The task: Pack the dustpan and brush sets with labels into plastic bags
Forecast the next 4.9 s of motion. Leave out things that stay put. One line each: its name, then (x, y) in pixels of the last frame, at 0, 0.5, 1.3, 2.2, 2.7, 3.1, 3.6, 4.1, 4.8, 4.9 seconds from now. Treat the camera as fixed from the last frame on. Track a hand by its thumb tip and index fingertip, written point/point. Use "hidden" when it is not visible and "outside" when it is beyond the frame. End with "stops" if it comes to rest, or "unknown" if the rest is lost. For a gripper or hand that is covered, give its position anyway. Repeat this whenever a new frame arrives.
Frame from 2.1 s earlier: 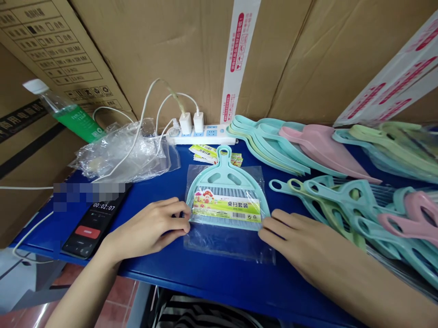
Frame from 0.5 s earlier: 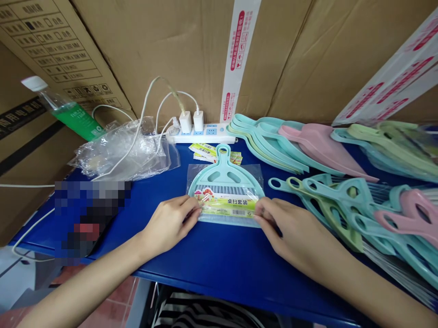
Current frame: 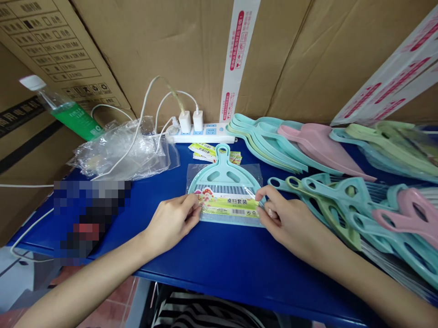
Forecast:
left hand: (195, 207)/(192, 216) (187, 201)/(193, 202) (203, 216)/(223, 213) (195, 204)/(211, 202) (174, 196)/(193, 203) (180, 201)/(190, 203) (190, 200)/(189, 204) (190, 198)/(190, 201) (211, 224)/(223, 216) (210, 221)/(221, 214)
right hand: (260, 205)/(256, 206) (260, 206)/(257, 205) (251, 215)/(233, 210) (253, 213)/(236, 206) (265, 211)/(257, 215) (264, 208)/(264, 216) (259, 205)/(258, 213) (264, 201)/(261, 208) (236, 223)/(228, 208) (239, 221)/(230, 208)

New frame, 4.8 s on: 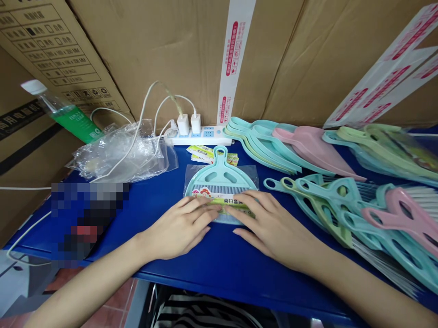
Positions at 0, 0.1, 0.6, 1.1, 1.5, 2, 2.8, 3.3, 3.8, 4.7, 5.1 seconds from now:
left hand: (209, 224)/(220, 217) (207, 222)/(219, 215) (193, 207)/(201, 208) (185, 201)/(188, 205) (186, 200)/(189, 205) (196, 213)/(203, 212) (206, 221)/(211, 217) (190, 213)/(196, 213) (186, 207)/(188, 213) (195, 215)/(203, 213) (206, 220)/(216, 211)
right hand: (233, 223)/(226, 209) (236, 221)/(227, 209) (252, 212)/(243, 215) (261, 207)/(260, 217) (259, 203)/(263, 217) (248, 214)/(248, 218) (231, 227)/(233, 224) (247, 215)/(247, 219) (255, 207)/(259, 221) (236, 228)/(235, 222) (231, 233)/(232, 227)

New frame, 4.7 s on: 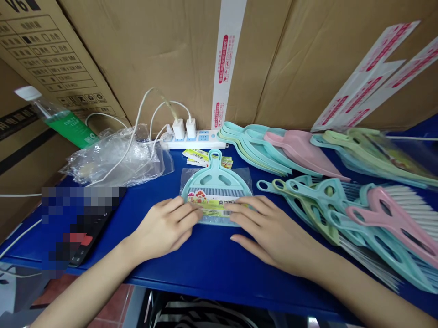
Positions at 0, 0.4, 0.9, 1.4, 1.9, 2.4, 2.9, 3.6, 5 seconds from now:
left hand: (191, 218)/(199, 216) (201, 222)/(211, 214) (188, 208)/(188, 212) (185, 206)/(186, 211) (183, 207)/(190, 206) (183, 204)/(189, 205) (180, 199)/(188, 198) (198, 221)/(214, 214) (182, 198)/(186, 200)
right hand: (231, 230)/(229, 224) (225, 235)/(227, 229) (244, 215)/(239, 221) (251, 208)/(251, 219) (251, 203)/(260, 218) (251, 205)/(254, 216) (257, 199)/(257, 196) (220, 238)/(214, 219) (250, 207)/(248, 215)

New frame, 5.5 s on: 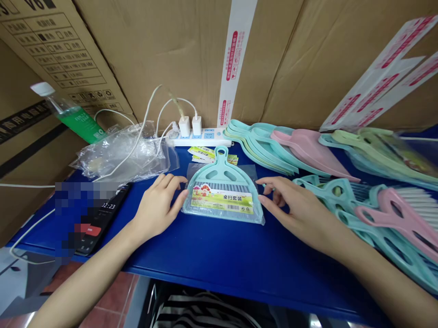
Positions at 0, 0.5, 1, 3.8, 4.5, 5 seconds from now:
teal dustpan and brush set in clear bag: (222, 190) (222, 189) (225, 184) (408, 148) stops
pink dustpan: (311, 149) (311, 149) (311, 149) (311, 149) (325, 151) (311, 142)
pink brush with white bristles: (404, 214) (404, 214) (404, 214) (404, 214) (406, 215) (434, 219)
left hand: (186, 190)/(187, 186) (189, 197)/(193, 179) (189, 194)/(191, 177) (203, 211)/(210, 212) (312, 148)/(316, 154) (309, 143)/(302, 149)
right hand: (259, 194)/(253, 188) (254, 196)/(253, 192) (262, 187)/(250, 177) (406, 174)/(398, 151) outside/(431, 225) outside

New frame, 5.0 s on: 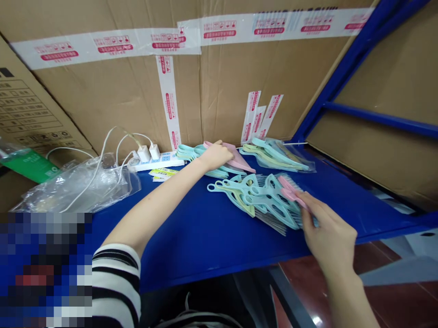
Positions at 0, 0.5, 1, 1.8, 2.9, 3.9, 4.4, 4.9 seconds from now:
pink dustpan: (234, 157) (210, 169) (189, 219) (186, 224) (186, 228) stops
pink brush with white bristles: (292, 191) (296, 194) (218, 203) (188, 220) (186, 226) stops
left hand: (226, 158)/(225, 162) (196, 187)/(198, 188) (170, 240)/(176, 242) (152, 229)/(155, 225) (152, 216)/(158, 220) (154, 219)/(158, 220) (155, 219)/(159, 221) (154, 217)/(161, 224)
right hand: (302, 202)/(288, 191) (293, 206)/(281, 187) (219, 222)/(195, 207) (165, 230)/(164, 224) (180, 257)/(163, 227) (181, 255)/(163, 231) stops

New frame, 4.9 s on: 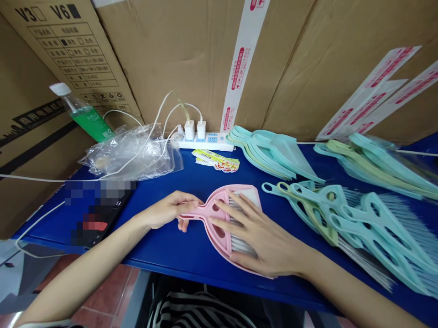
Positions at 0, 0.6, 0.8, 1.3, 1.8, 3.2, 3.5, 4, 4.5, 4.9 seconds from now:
pink dustpan: (233, 227) (232, 227) (232, 227) (233, 226) (233, 226) (217, 226) stops
pink brush with white bristles: (231, 221) (232, 222) (232, 222) (232, 222) (233, 221) (213, 222) stops
yellow-green paper label: (218, 159) (218, 159) (218, 159) (218, 159) (218, 159) (215, 158) (215, 159) (231, 179) (233, 211) (233, 217)
left hand: (206, 205)/(205, 211) (207, 209)/(208, 212) (207, 210)/(208, 212) (210, 209)/(207, 211) (210, 210)/(207, 213) (184, 208)/(187, 212) stops
right hand: (227, 256)/(206, 220) (225, 256)/(205, 220) (226, 255)/(206, 221) (228, 254)/(207, 221) (230, 252)/(207, 221) (235, 163)/(231, 168) (235, 162)/(234, 170) (247, 196)/(233, 194) (246, 242)/(227, 236) (239, 254)/(222, 246)

